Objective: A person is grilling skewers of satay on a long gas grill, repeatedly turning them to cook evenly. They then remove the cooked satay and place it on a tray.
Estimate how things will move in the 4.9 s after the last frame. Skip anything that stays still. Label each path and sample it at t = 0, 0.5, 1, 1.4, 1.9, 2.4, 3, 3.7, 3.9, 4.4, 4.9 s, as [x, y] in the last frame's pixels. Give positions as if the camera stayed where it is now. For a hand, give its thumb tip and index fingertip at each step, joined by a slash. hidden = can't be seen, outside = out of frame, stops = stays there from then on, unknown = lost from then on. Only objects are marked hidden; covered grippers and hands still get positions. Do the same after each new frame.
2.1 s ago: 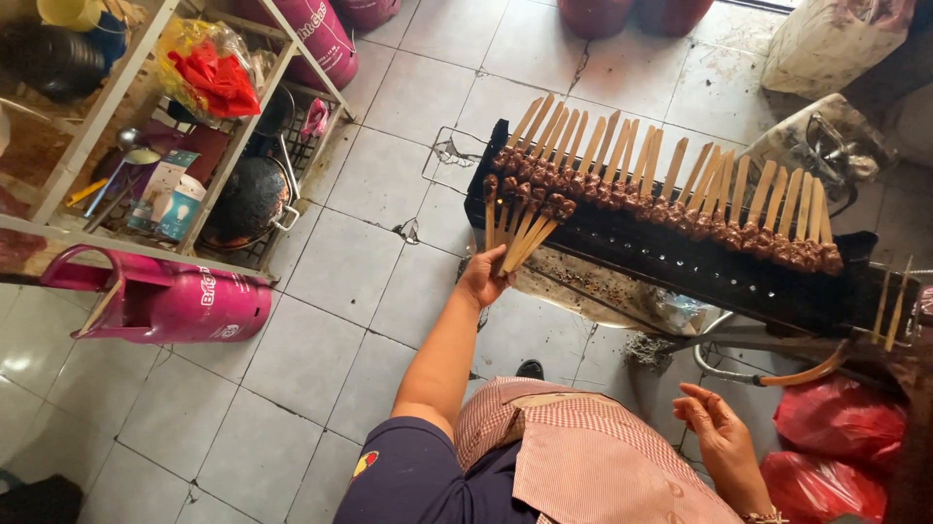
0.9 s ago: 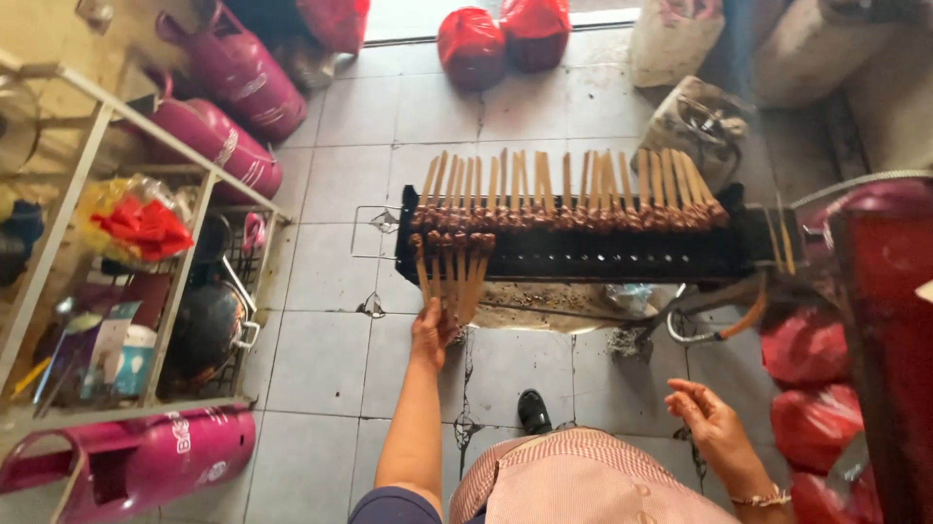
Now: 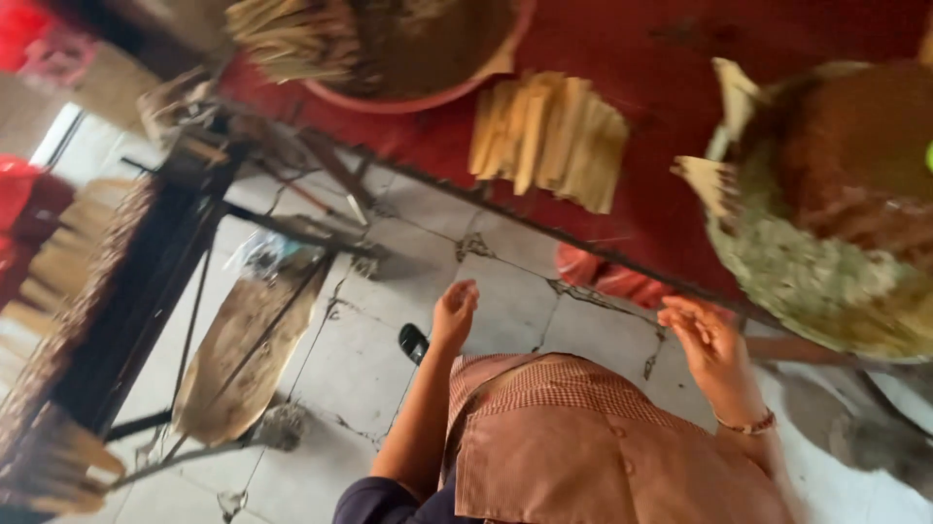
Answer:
flat bamboo skewer: hidden hidden [490, 137] [507, 116] [708, 222] [814, 257] [901, 294] outside outside outside outside
left hand: [474, 292]/[472, 284] [532, 149]/[514, 151] [493, 156]/[493, 155] [522, 126]/[524, 130] [709, 232]/[723, 239] [799, 274]/[795, 270] [868, 304]/[856, 301] [887, 303]/[870, 304] [913, 311]/[899, 305] [910, 302]/[908, 309] [878, 282]/[895, 270]
right hand: [673, 327]/[665, 304] [896, 309]/[860, 310] [913, 175]/[911, 163] outside [858, 282]/[870, 275] [842, 327]/[839, 311] [924, 270]/[921, 249] outside outside outside outside/[923, 247]

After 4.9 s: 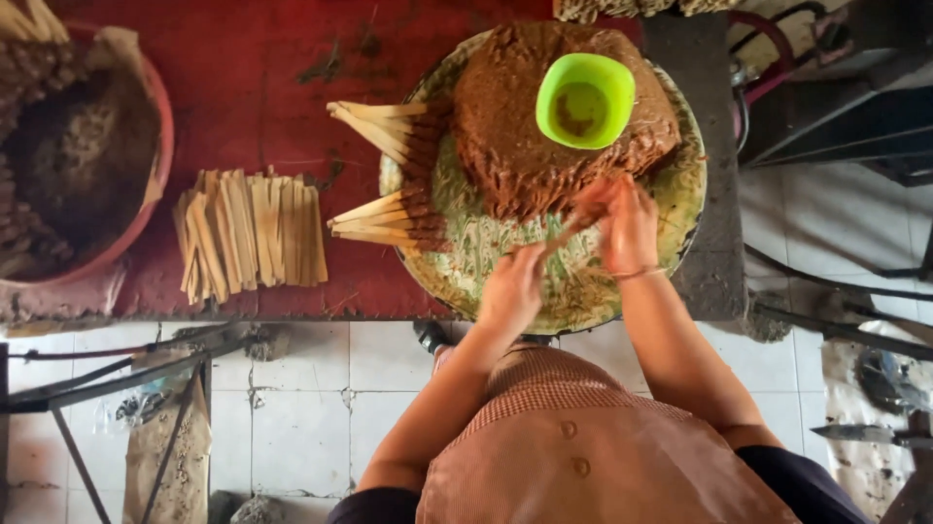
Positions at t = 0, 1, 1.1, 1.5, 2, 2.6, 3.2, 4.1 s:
flat bamboo skewer: [561, 237] [421, 303] stops
flat bamboo skewer: hidden hidden [233, 210] [239, 206] [536, 256] [589, 250] [618, 258] [430, 309]
left hand: [540, 268]/[548, 252] [274, 239]/[265, 236] [270, 231]/[252, 226] [264, 246]/[252, 232] [511, 282]/[518, 271] [567, 289]/[570, 279] [589, 280]/[593, 271] [476, 334]/[452, 303]
right hand: [618, 182]/[601, 198] [648, 180]/[653, 181] [648, 172]/[654, 171] [649, 149]/[652, 151] [593, 230]/[587, 209] [644, 209]/[607, 197] [666, 185]/[642, 209] [589, 185]/[609, 167]

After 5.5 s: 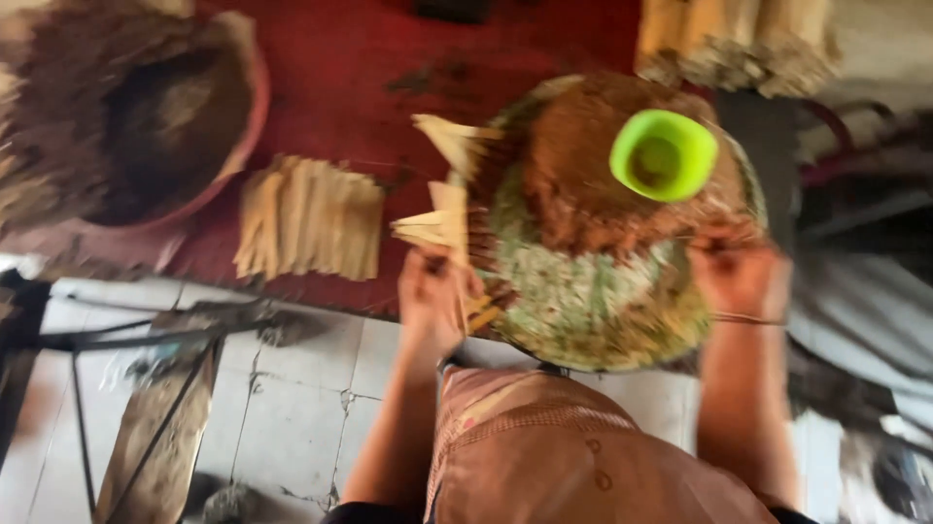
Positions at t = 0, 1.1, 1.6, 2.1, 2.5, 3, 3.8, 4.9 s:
flat bamboo skewer: [458, 240] [634, 289] [662, 304] [584, 303] [491, 326] [477, 323] stops
flat bamboo skewer: hidden hidden hidden hidden hidden [293, 197] [333, 215] [609, 299]
left hand: [454, 275]/[454, 259] [616, 318]/[618, 304] [640, 324]/[641, 314] [566, 330]/[586, 303] [514, 342]/[516, 317] [325, 228]/[324, 226] [346, 247]/[350, 249] [589, 324]/[593, 314]
right hand: [743, 227]/[733, 218] [722, 257]/[662, 242] [726, 244]/[693, 259] [654, 245]/[651, 244] [631, 260]/[639, 257] [645, 277]/[645, 276] [671, 253]/[672, 254] [694, 269]/[636, 253]

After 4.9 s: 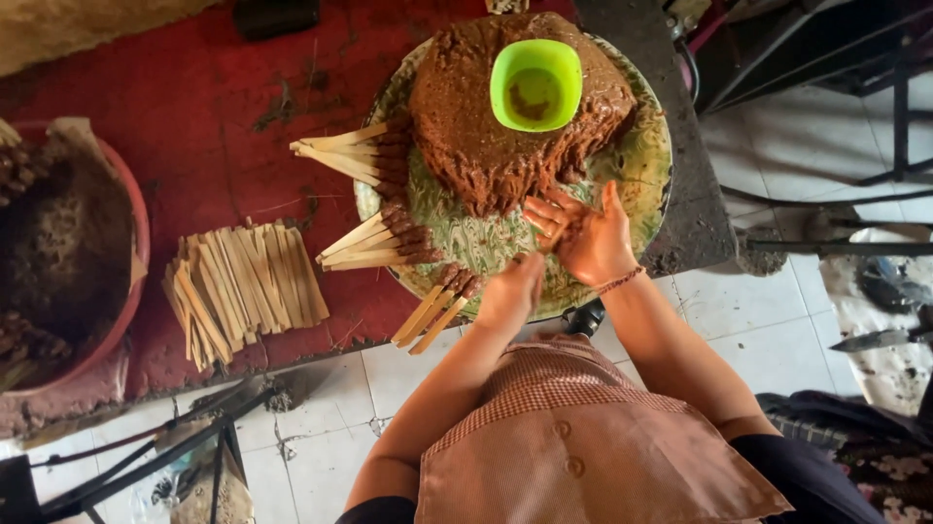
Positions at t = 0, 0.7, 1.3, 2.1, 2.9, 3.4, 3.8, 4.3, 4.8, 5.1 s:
flat bamboo skewer: [548, 245] [564, 246] [485, 303] [447, 318] stops
flat bamboo skewer: hidden hidden hidden hidden [270, 261] [451, 235] [541, 244] [558, 245] [575, 248] [583, 242]
left hand: [543, 275]/[543, 264] [553, 273]/[559, 271] [503, 328]/[491, 299] [308, 282]/[294, 273] [318, 275]/[306, 276] [456, 268]/[448, 255] [532, 265]/[541, 264] [549, 261]/[561, 267] [566, 259]/[574, 261] [575, 263]/[579, 269]
right hand: [610, 185]/[551, 193] [590, 184]/[569, 197] [543, 201]/[535, 185] [579, 170]/[585, 165] [559, 225]/[561, 234] [551, 209]/[545, 197] [565, 185]/[542, 191] [580, 165]/[554, 186] [613, 156]/[585, 188] [611, 153]/[593, 182]

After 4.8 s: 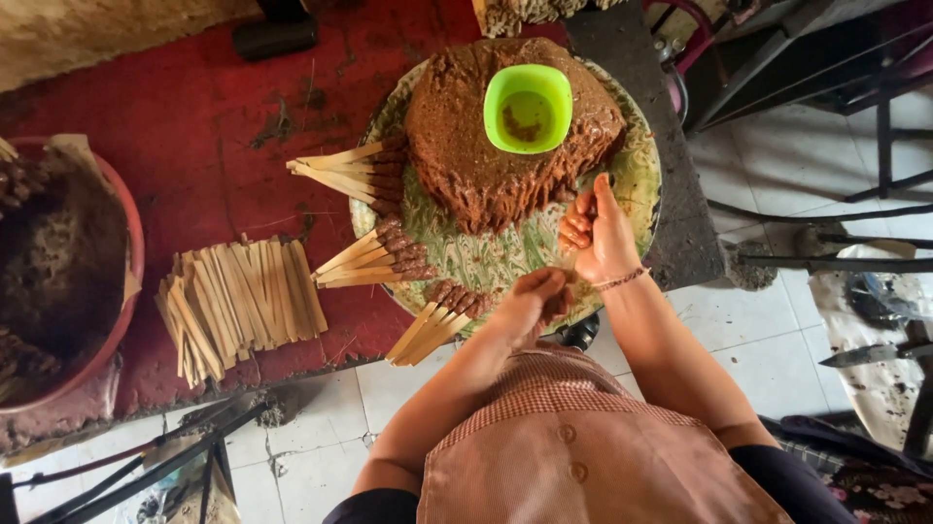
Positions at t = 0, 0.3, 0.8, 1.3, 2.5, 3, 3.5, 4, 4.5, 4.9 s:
flat bamboo skewer: [570, 266] [577, 261] [499, 270] [466, 329] [459, 343] stops
flat bamboo skewer: hidden hidden hidden hidden [245, 279] [505, 266] [554, 258] [569, 251] [564, 247] [491, 292]
left hand: [561, 277]/[569, 279] [570, 281]/[574, 286] [504, 300]/[499, 274] [498, 352]/[478, 329] [271, 287]/[268, 282] [494, 291]/[503, 299] [538, 285]/[548, 281] [554, 282]/[558, 272] [552, 270]/[553, 255] [478, 316]/[490, 289]
right hand: [607, 177]/[579, 208] [605, 174]/[587, 202] [566, 189]/[561, 182] [562, 218]/[569, 206] [599, 184]/[592, 186] [558, 225]/[550, 221] [573, 224]/[558, 204] [648, 202]/[574, 193] [604, 184]/[581, 200] [583, 182]/[583, 177]

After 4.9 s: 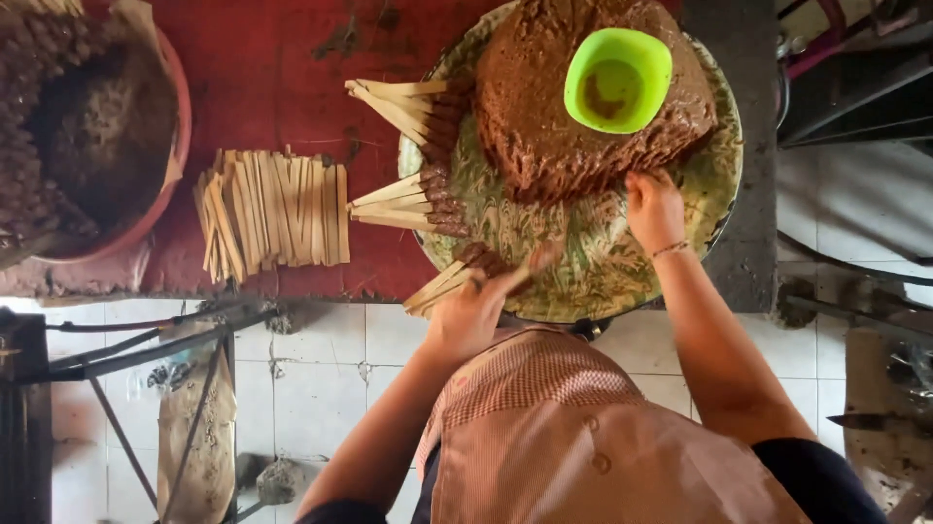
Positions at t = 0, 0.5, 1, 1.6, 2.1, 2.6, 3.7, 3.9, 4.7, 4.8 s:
flat bamboo skewer: [439, 279] [439, 279] [459, 285] [403, 131] hidden hidden hidden hidden hidden hidden
flat bamboo skewer: [441, 290] [441, 290] [465, 292] [405, 140] hidden hidden hidden hidden hidden hidden
flat bamboo skewer: [449, 295] [449, 295] [471, 298] [408, 151] hidden hidden hidden hidden hidden hidden
flat bamboo skewer: [459, 300] [459, 300] [478, 304] [411, 160] hidden hidden hidden hidden hidden hidden
flat bamboo skewer: [473, 315] [473, 315] [484, 310] [412, 169] hidden hidden hidden hidden hidden hidden
flat bamboo skewer: [519, 274] [500, 306] [490, 316] [419, 181] hidden hidden hidden hidden hidden hidden
flat bamboo skewer: hidden hidden hidden hidden hidden [333, 201] [509, 260] [545, 267] [574, 262] [579, 261]
left hand: [500, 295]/[519, 271] [486, 324]/[484, 319] [481, 307]/[487, 319] [395, 189]/[402, 179] [329, 167]/[316, 175] [339, 218]/[332, 222] [497, 288]/[504, 278] [528, 288]/[536, 282] [558, 287]/[560, 275] [564, 283]/[565, 271]
right hand: [639, 180]/[641, 175] [622, 198]/[630, 188] [599, 219]/[600, 217] [566, 286]/[549, 269] [591, 241]/[583, 253] [565, 225]/[563, 220] [580, 220]/[566, 225] [579, 223]/[568, 205] [641, 210]/[587, 207] [644, 205]/[603, 213]

